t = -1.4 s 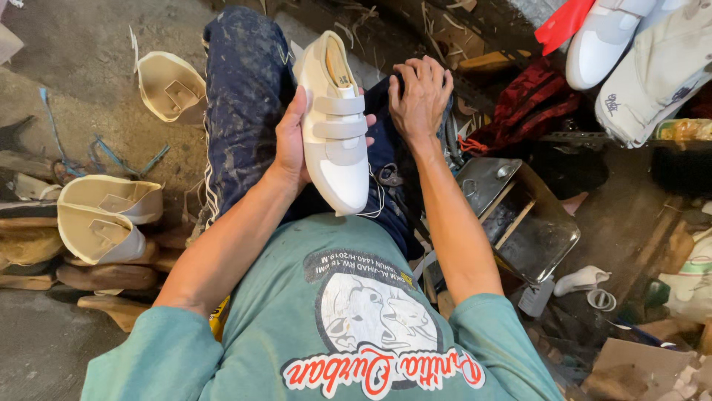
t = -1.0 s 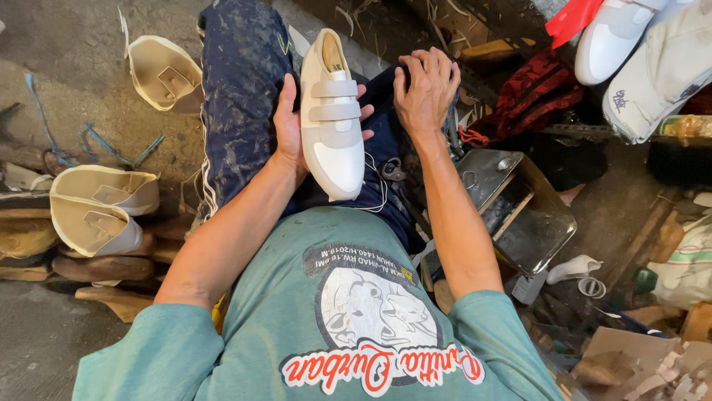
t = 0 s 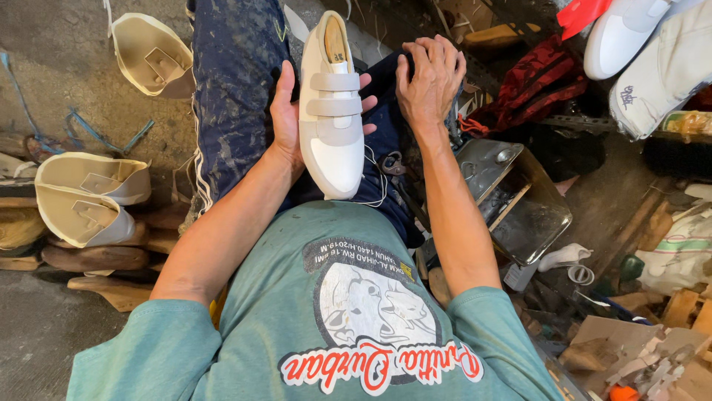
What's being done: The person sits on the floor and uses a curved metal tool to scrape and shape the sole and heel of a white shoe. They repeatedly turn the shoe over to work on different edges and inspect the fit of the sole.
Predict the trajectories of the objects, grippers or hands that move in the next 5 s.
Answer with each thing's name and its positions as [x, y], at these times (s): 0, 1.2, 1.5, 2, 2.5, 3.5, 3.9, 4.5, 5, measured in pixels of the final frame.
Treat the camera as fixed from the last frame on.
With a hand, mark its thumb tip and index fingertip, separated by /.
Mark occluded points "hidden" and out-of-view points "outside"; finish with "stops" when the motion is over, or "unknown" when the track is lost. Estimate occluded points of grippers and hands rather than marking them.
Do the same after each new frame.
white velcro shoe on a last: [332, 106] [334, 118] [334, 117] [345, 69] [302, 60] [316, 67] [322, 70] [335, 54] [314, 35]
metal pincers: [405, 190] [405, 190] [405, 190] [405, 190] [405, 190] [405, 190] [405, 190] [405, 190] [428, 202]
left hand: [286, 71]/[359, 76] [292, 83]/[370, 82] [292, 89]/[367, 81] [305, 83]/[337, 41] [255, 43]/[336, 33] [281, 67]/[346, 42] [281, 73]/[357, 53] [263, 62]/[342, 45] [262, 6]/outside
right hand: [404, 64]/[406, 55] [406, 63]/[407, 53] [406, 62]/[407, 53] [404, 63]/[408, 54] [408, 67]/[409, 56] [409, 66]/[411, 55] [410, 64]/[412, 55] [422, 179]/[423, 163] [436, 196]/[425, 191]

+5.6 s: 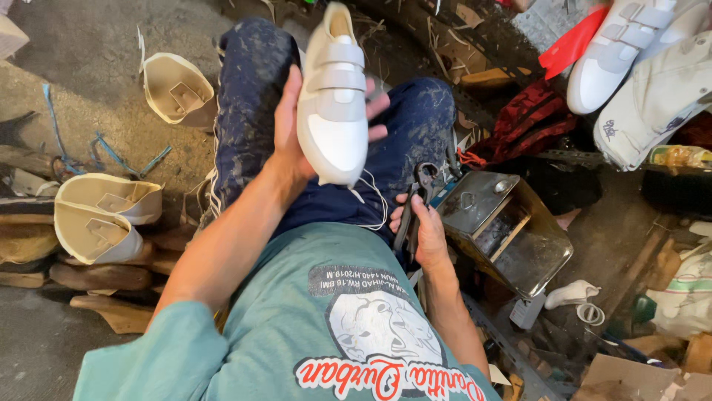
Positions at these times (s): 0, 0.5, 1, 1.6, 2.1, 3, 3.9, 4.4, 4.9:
white velcro shoe on a last: [334, 98] [369, 124] [406, 138] [402, 147] [384, 136] [347, 123] [344, 118] stops
metal pincers: [415, 212] [431, 184] [453, 210] [463, 214] [389, 229] [392, 222] stops
red-handled scissors: hidden hidden hidden hidden hidden outside [473, 173] [480, 159] [474, 153]
left hand: [295, 74]/[360, 75] [385, 122]/[378, 71] [416, 159]/[433, 122] [419, 167]/[438, 133] [415, 127]/[442, 94] [388, 146]/[397, 81] [383, 154]/[398, 78] [387, 156]/[402, 83] [379, 154]/[397, 84]
right hand: [416, 203]/[400, 205] [426, 200]/[411, 180] [452, 220]/[421, 205] [463, 210]/[438, 217] [402, 241]/[403, 224] outside [444, 159]/[441, 132] [447, 156]/[441, 129] [441, 156]/[430, 131]

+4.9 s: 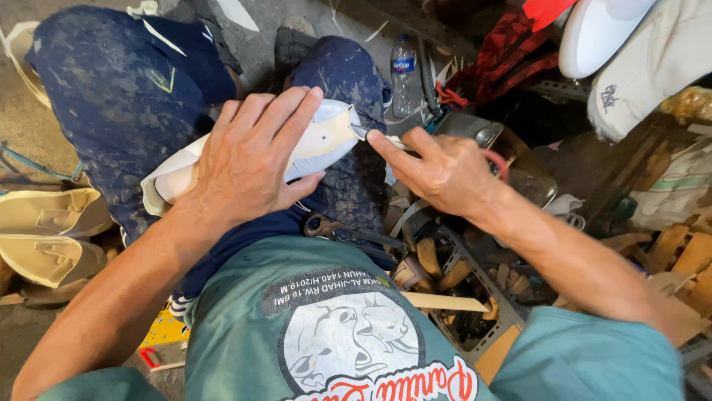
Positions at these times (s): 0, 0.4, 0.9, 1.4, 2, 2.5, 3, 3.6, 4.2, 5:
white velcro shoe on a last: [254, 156] [257, 155] [260, 154] [256, 152] [258, 153] [289, 124] [219, 151] [224, 228] [249, 207] [194, 218]
metal pincers: [350, 237] [350, 237] [350, 237] [350, 237] [350, 237] [350, 237] [350, 237] [351, 244] [358, 242] [353, 370]
red-handled scissors: [436, 156] [425, 187] [432, 179] [408, 182] [428, 180] [442, 101] hidden hidden hidden hidden
left hand: [315, 182]/[318, 98] [319, 187]/[322, 98] [322, 186]/[327, 97] [320, 185]/[318, 92] [322, 186]/[321, 92] [331, 168]/[276, 60] [213, 132]/[200, 91] [174, 215]/[159, 147] [157, 199]/[236, 143] [91, 199]/[220, 167]
right hand: [396, 166]/[376, 142] [399, 159]/[401, 136] [396, 163]/[385, 142] [384, 165]/[380, 137] [393, 165]/[383, 141] [447, 48]/[454, 17] unknown

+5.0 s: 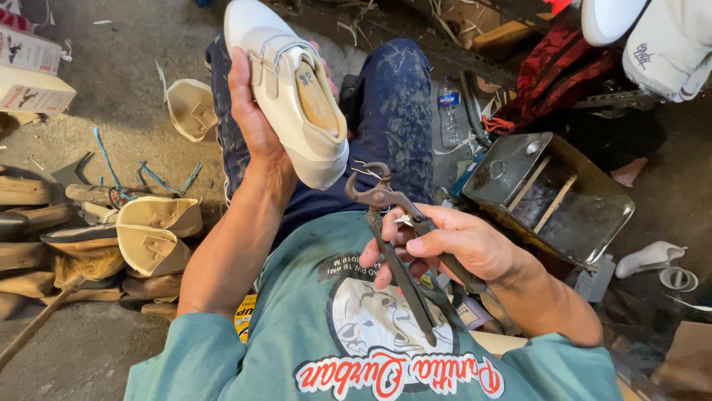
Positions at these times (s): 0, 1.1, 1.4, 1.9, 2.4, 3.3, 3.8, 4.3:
white velcro shoe on a last: [289, 95] [277, 93] [286, 105] [318, 103] [309, 104] [306, 105] [333, 101] [341, 101]
metal pincers: [403, 239] outside [396, 197] [400, 215] stops
left hand: [237, 59]/[311, 56] [227, 74]/[296, 54] [275, 101]/[279, 73] [262, 105]/[368, 59] [248, 84]/[345, 60] [256, 86]/[336, 59] [344, 120]/[294, 60] [339, 131]/[298, 79]
right hand: [409, 254]/[397, 246] [470, 20]/[459, 6] [400, 204]/[398, 197] [454, 140]/[441, 115] [471, 136]/[477, 112] [427, 155]/[421, 150] [421, 147]/[414, 142] [355, 121]/[377, 81]

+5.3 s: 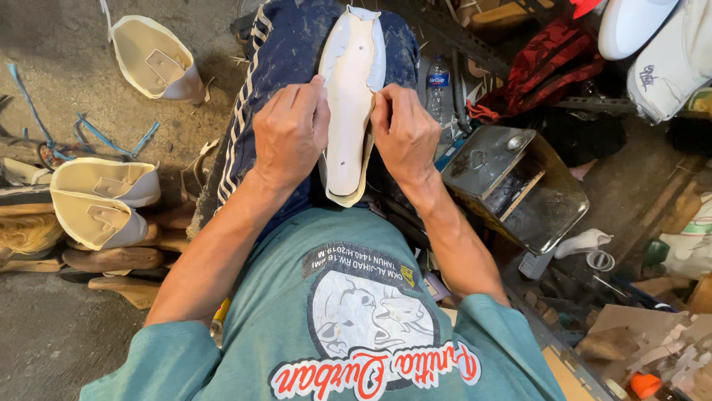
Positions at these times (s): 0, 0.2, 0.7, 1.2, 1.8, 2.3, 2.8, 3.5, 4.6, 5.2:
white velcro shoe on a last: [349, 106] [350, 109] [348, 110] [351, 104] [344, 103] [343, 101] [350, 105] [354, 102] [355, 94] [368, 98]
left hand: [319, 97]/[321, 91] [306, 99]/[312, 99] [319, 76]/[318, 81] [330, 88]/[323, 67] [317, 68]/[322, 70] [322, 80]/[324, 63] [329, 69]/[330, 74] [335, 69]/[333, 51] [319, 38]/[321, 37] [389, 82]/[382, 33]
right hand: [386, 100]/[385, 107] [402, 109]/[398, 111] [386, 82]/[393, 89] [371, 75]/[386, 56] [327, 47]/[338, 53] [338, 49]/[346, 51] [398, 18]/[396, 10] [378, 73]/[388, 54] [393, 40]/[397, 30] [398, 38]/[398, 16]

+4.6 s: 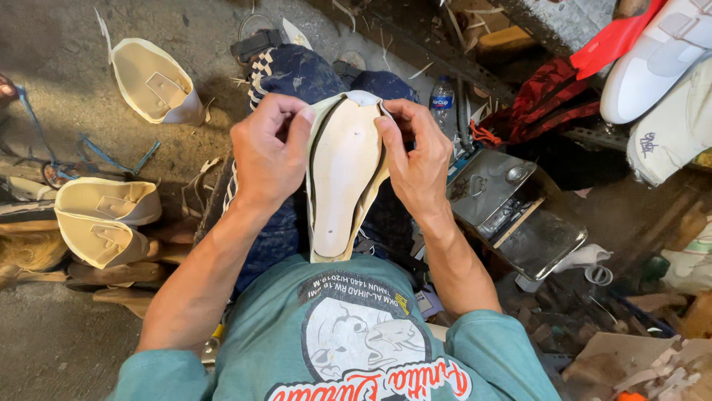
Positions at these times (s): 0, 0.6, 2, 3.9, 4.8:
left hand: [309, 117]/[312, 116] [379, 160]/[374, 108] [378, 144]/[384, 109] [354, 126]/[362, 96] [367, 138]/[377, 104]
right hand: [384, 124]/[389, 112] [388, 127]/[388, 108] [388, 106]/[385, 101] outside [362, 154]/[357, 110]

